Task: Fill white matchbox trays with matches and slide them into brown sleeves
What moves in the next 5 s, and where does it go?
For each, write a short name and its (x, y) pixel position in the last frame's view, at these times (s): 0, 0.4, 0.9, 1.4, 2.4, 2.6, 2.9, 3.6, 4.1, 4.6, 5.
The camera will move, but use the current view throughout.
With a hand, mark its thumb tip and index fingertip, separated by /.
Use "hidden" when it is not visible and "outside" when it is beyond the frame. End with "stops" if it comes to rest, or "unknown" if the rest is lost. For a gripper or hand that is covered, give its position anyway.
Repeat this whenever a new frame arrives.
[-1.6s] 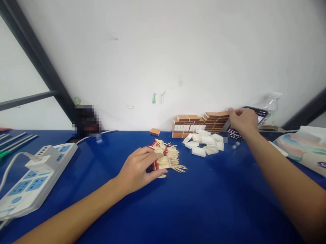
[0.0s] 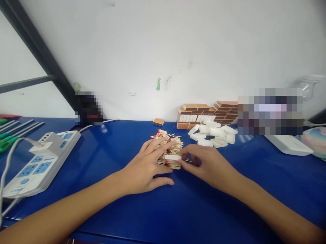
white matchbox tray: (173, 157) (173, 157) (199, 129) (235, 114) hidden hidden hidden hidden hidden hidden hidden
brown matchbox sleeve: (158, 122) (158, 122) (158, 122) (158, 122) (157, 120) (166, 134) (169, 147) (169, 151) (225, 115) (242, 95) (231, 101)
white matchbox tray: hidden hidden hidden hidden hidden hidden hidden (160, 151) (163, 151) (174, 173) (173, 173)
left hand: (174, 185)/(175, 173) (174, 183)/(175, 173) (172, 183)/(175, 173) (171, 184)/(174, 173) (157, 149)/(160, 144) (159, 147)/(156, 126) (166, 156)/(165, 141) (167, 161)/(167, 144) (167, 159)/(165, 144) (174, 186)/(177, 165) (175, 186)/(176, 164)
right hand: (182, 160)/(181, 160) (183, 160)/(182, 159) (210, 127)/(211, 127) (240, 117)/(242, 120) (156, 124)/(162, 119) (166, 139)/(167, 129) (173, 154)/(169, 142) (174, 147)/(174, 139) (228, 114)/(229, 111) (244, 96)/(245, 96) (241, 102)/(244, 98)

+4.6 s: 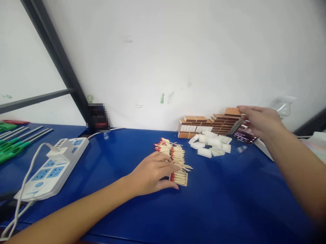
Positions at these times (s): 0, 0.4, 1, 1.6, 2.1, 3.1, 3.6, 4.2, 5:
brown matchbox sleeve: (233, 112) (225, 115) stops
white matchbox tray: (179, 178) (178, 178) (175, 166) (179, 145) (175, 147) (196, 153) (194, 158) (194, 156) (192, 155)
left hand: (180, 190)/(181, 170) (180, 190)/(181, 170) (177, 177)/(174, 158) (180, 192)/(179, 181) (178, 194)/(178, 182) (176, 189)/(177, 178) (172, 171)/(172, 166) (147, 145)/(142, 148) (149, 148)/(143, 151)
right hand: (235, 112)/(236, 112) (233, 116)/(235, 113) (178, 157)/(178, 166) (181, 145)/(183, 145) (184, 150)/(181, 147) (201, 144)/(203, 148) (191, 151)/(196, 156) stops

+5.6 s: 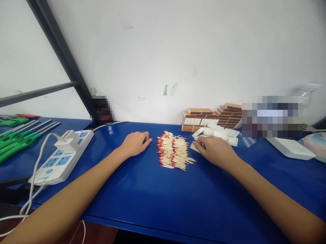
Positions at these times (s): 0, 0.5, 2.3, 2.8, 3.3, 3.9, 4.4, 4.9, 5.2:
right hand: (195, 142)/(201, 148) (195, 142)/(201, 148) (262, 125)/(272, 114) (261, 121)/(272, 109) (250, 126)/(257, 118) (255, 125)/(262, 120) (244, 123)/(252, 115) (240, 126)/(246, 121) (243, 129)/(247, 122)

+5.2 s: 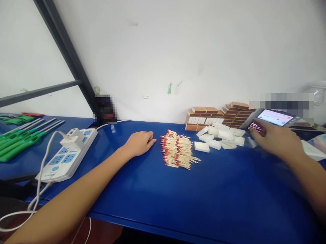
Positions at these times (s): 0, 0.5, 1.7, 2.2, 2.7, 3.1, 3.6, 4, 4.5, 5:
white matchbox tray: (226, 135) hidden (183, 179) (184, 176) (185, 174) (185, 175) (186, 176) (183, 168) stops
small bunch of red-tipped matches: hidden hidden (183, 158) (184, 161) (185, 161) (185, 163) (186, 162) (184, 156) (183, 155) (182, 165)
left hand: (155, 139)/(149, 142) (155, 139)/(149, 141) (181, 184)/(175, 170) (182, 181)/(176, 168) (184, 179)/(179, 167) (184, 181)/(181, 168) (186, 180)/(183, 171) (182, 172)/(180, 164) (183, 173)/(178, 164) (184, 172)/(176, 164)

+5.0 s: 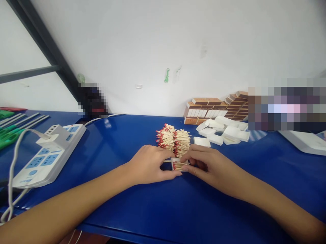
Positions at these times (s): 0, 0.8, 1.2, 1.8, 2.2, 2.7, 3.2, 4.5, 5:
white matchbox tray: (180, 165) (184, 170) (185, 180) (185, 177) (187, 173) (185, 168) (184, 166) (186, 173) (183, 165)
small bunch of red-tipped matches: (180, 165) (185, 175) (185, 175) (185, 175) (185, 175) (185, 175) (185, 175) hidden hidden
left hand: (181, 173)/(173, 163) (184, 181)/(176, 167) (184, 191)/(176, 176) (184, 187)/(176, 172) (185, 182)/(180, 165) (184, 177)/(180, 164) (183, 174)/(177, 161) (185, 183)/(179, 168) (183, 173)/(177, 161)
right hand: (184, 166)/(183, 168) (190, 156)/(191, 160) (191, 167)/(196, 171) (185, 157)/(187, 160) (187, 156)/(185, 157) (190, 160)/(193, 161) (192, 154)/(195, 157) (188, 159)/(189, 160) (189, 155)/(190, 160)

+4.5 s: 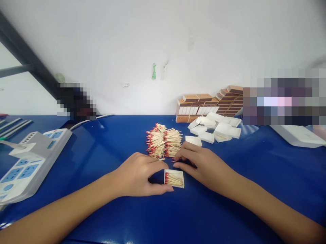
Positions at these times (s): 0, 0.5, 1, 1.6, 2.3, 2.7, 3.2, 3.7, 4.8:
white matchbox tray: (174, 178) (172, 170) (172, 170) (172, 171) (175, 177) (174, 175) (171, 170) (172, 174) (173, 176)
left hand: (173, 190)/(168, 173) (171, 179)/(166, 165) (172, 180)/(166, 166) (171, 180)/(166, 165) (173, 187)/(168, 171) (172, 184)/(167, 168) (169, 180)/(164, 166) (171, 186)/(165, 170) (171, 186)/(164, 170)
right hand: (177, 162)/(179, 163) (178, 159)/(179, 163) (175, 165)/(176, 170) (180, 159)/(178, 161) (178, 160)/(177, 158) (177, 158)/(180, 159) (184, 160)/(188, 163) (178, 161)/(179, 162) (175, 160)/(179, 163)

